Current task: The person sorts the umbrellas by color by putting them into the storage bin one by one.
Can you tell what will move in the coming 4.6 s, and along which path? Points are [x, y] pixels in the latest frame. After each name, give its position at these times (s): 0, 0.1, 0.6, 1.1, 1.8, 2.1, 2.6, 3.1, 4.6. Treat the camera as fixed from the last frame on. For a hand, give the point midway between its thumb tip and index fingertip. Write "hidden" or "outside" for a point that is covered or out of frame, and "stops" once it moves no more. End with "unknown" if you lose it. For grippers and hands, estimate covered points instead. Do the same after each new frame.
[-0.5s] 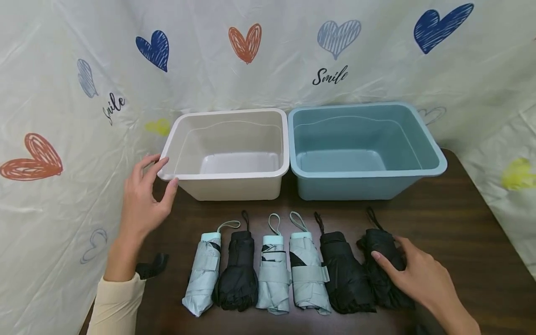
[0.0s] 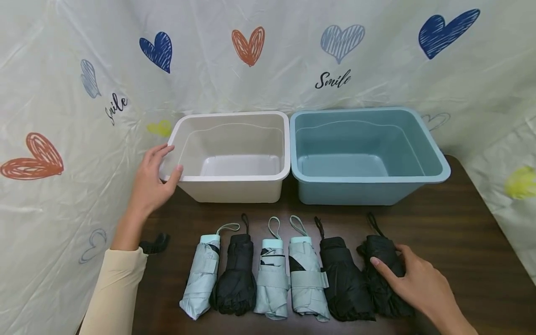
black folded umbrella: [385, 274] [385, 275] [386, 276] [386, 275] [389, 275] [391, 273] [401, 259] [416, 238] [419, 150]
right hand: [396, 253] [396, 255] [395, 254] [395, 254] [398, 254] [402, 249] [415, 233] [426, 215] [424, 128]

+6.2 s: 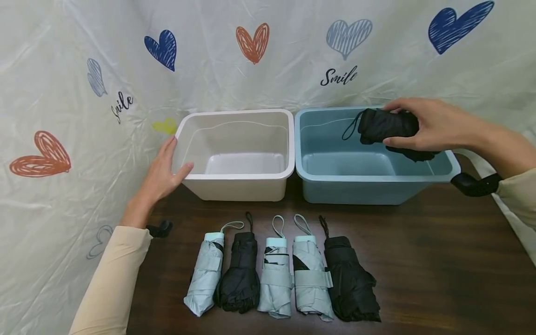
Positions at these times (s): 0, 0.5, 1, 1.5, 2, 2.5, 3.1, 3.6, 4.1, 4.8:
black folded umbrella: [396, 131] [397, 139] [362, 175] stops
right hand: [393, 125] [398, 134] [401, 145] [399, 160] [394, 193] [371, 233] [351, 259] [352, 262] stops

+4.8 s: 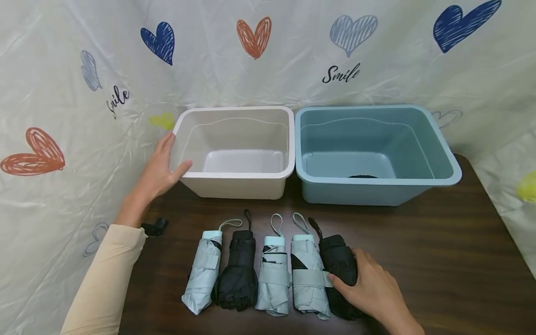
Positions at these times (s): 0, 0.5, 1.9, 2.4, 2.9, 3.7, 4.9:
black folded umbrella: [343, 275] [343, 274] [351, 264] [356, 257] [367, 239] [379, 206] [413, 141]
right hand: [348, 264] [349, 262] [358, 251] [362, 244] [375, 227] [387, 196] [423, 128]

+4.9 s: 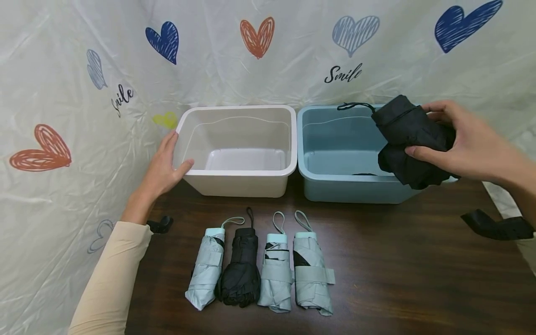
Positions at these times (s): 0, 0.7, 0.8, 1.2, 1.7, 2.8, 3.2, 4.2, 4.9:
black folded umbrella: [414, 140] [409, 121] [408, 119] [402, 116] [395, 120] [364, 164] stops
right hand: [424, 127] [419, 110] [419, 107] [415, 109] [405, 115] [407, 122] [408, 129] [403, 157] [384, 189]

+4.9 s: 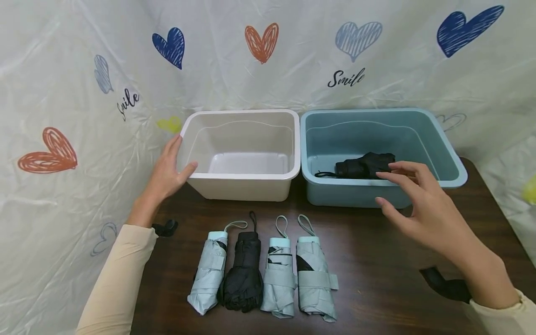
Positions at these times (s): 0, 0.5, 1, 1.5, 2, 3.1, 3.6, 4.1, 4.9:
right hand: [388, 191] [370, 215] [359, 227] [348, 240] [333, 254] [317, 260] [315, 261] [314, 262] [319, 264]

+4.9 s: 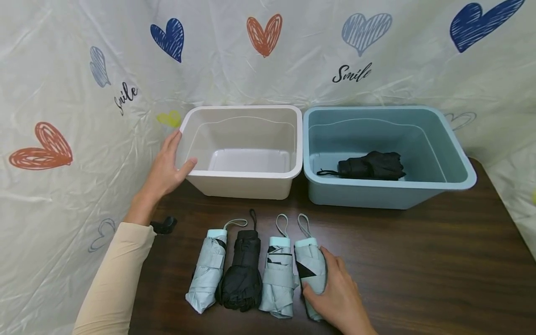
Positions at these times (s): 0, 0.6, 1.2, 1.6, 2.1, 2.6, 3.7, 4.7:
light blue folded umbrella: [312, 277] [316, 270] [316, 254] [315, 244] [319, 223] [320, 199] [296, 143] [260, 135]
right hand: [320, 265] [323, 258] [322, 245] [321, 235] [325, 214] [327, 192] [300, 133] [260, 131]

